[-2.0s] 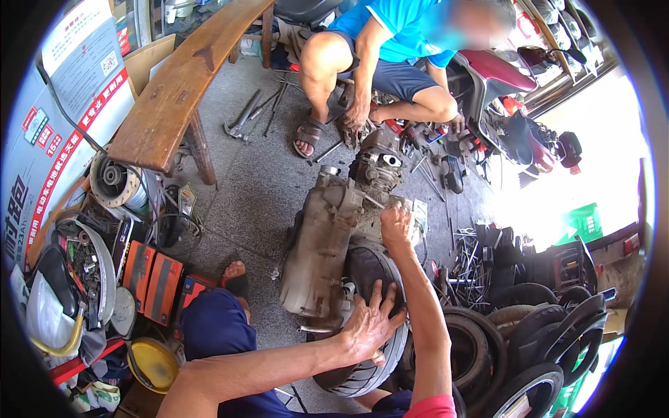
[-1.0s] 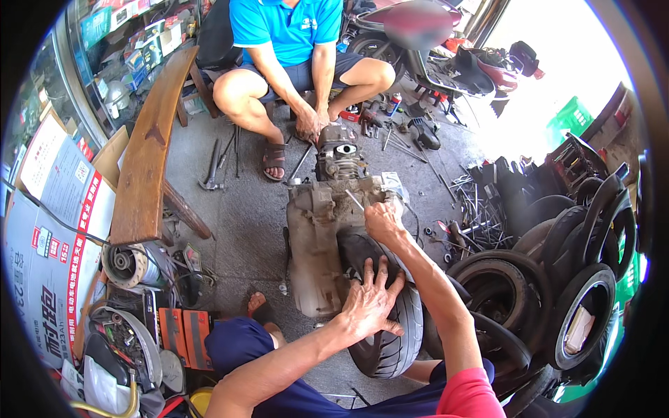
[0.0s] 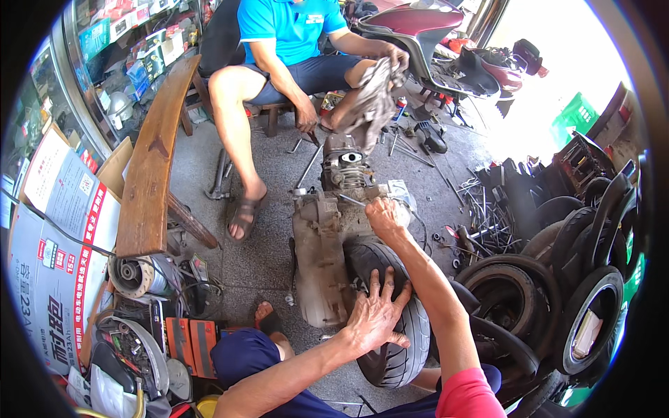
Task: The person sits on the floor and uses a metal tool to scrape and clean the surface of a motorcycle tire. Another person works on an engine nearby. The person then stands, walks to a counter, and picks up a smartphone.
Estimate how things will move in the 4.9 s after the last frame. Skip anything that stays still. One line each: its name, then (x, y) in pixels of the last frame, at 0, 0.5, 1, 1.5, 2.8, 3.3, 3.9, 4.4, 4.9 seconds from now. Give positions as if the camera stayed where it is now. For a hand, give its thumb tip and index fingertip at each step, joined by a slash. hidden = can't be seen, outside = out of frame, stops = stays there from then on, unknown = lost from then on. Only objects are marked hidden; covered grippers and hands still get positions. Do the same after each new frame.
flat metal scraper tool: (355, 202) (352, 221) (423, 275) (394, 288) stops
left hand: (404, 343)/(407, 281) (401, 344)/(402, 282) (395, 346)/(400, 281) (388, 348)/(387, 289) (387, 349)/(385, 290) (387, 349)/(385, 292) (389, 349)/(386, 291) (391, 349)/(389, 290) (392, 348)/(391, 289)
right hand: (372, 214)/(371, 214) (366, 230)/(369, 229) (434, 292)/(441, 293) (406, 314)/(412, 309) (403, 312)/(410, 301) (403, 311)/(410, 302) (405, 312)/(412, 305) stops

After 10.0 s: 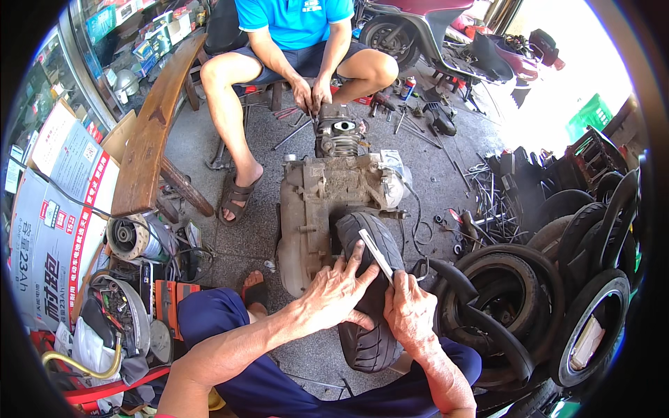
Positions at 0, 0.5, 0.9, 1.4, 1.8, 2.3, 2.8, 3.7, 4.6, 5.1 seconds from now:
right hand: (391, 286)/(398, 280) (391, 286)/(398, 279) (391, 286)/(397, 280) (392, 286)/(398, 280) (392, 288)/(397, 279) (393, 287)/(397, 279) (393, 286)/(397, 279) (390, 280)/(395, 300) stops

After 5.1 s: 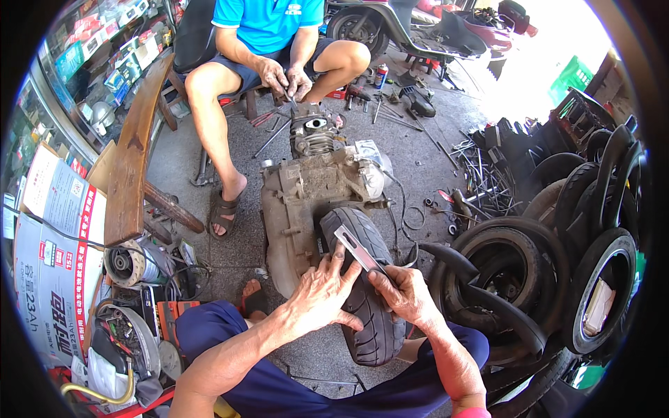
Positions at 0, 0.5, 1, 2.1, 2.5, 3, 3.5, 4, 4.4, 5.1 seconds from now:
flat metal scraper tool: (362, 254) (361, 254) (380, 228) (341, 166) (337, 155) (334, 158) (328, 163) (344, 174) (342, 176) (344, 168)
left hand: (359, 330)/(357, 256) (357, 329)/(358, 255) (359, 328)/(362, 249) (363, 327)/(374, 252) (363, 326)/(374, 246) stops
right hand: (371, 274)/(382, 294) (371, 274)/(383, 294) (389, 252)/(393, 269) (349, 178)/(350, 177) (343, 171)/(344, 163) (335, 175)/(334, 169) (332, 176)/(327, 171) (353, 184)/(359, 183) (348, 190)/(351, 187) (359, 182)/(363, 181)

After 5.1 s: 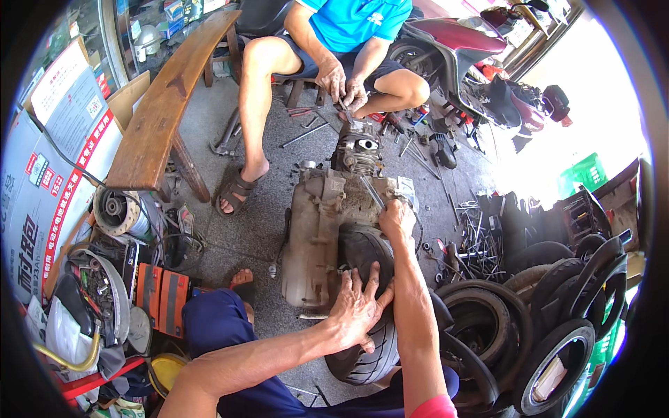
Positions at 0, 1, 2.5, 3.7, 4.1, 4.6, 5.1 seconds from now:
flat metal scraper tool: (374, 194) (380, 199) (375, 204) (373, 204) (376, 216) (354, 206) (356, 204)
left hand: (363, 348)/(391, 279) (365, 347)/(391, 280) (359, 313)/(371, 285) (361, 348)/(379, 280) (362, 346)/(375, 277) stops
right hand: (384, 212)/(387, 212) (377, 217)/(376, 218) (367, 218)/(368, 220) (366, 218)/(369, 220) (381, 217)/(385, 217) (365, 214)/(367, 215) (365, 212)/(366, 212)

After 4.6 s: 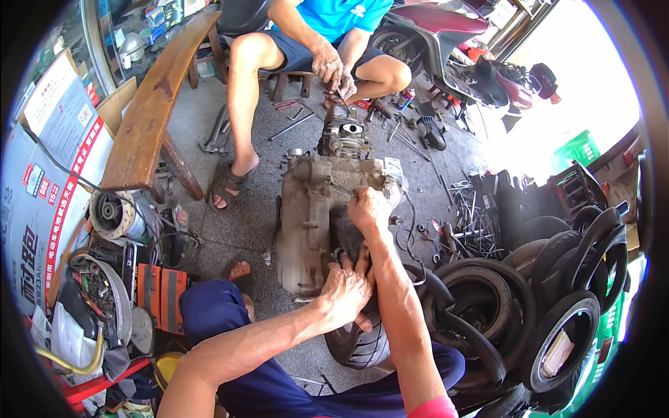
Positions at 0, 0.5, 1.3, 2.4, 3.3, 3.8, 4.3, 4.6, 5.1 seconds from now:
flat metal scraper tool: (344, 189) (346, 187) (372, 197) (371, 197) (351, 203) hidden hidden hidden hidden
left hand: (359, 330)/(371, 259) (361, 328)/(367, 258) (361, 328)/(368, 258) (362, 326)/(373, 256) (358, 329)/(368, 262) (358, 328)/(368, 260) (357, 330)/(359, 263) stops
right hand: (356, 196)/(357, 197) (355, 194)/(357, 195) (374, 195)/(377, 196) (377, 201)/(379, 199) (356, 201)/(358, 202) (357, 198)/(355, 199) (348, 203)/(347, 205) (348, 205)/(346, 206) (348, 197)/(348, 199)

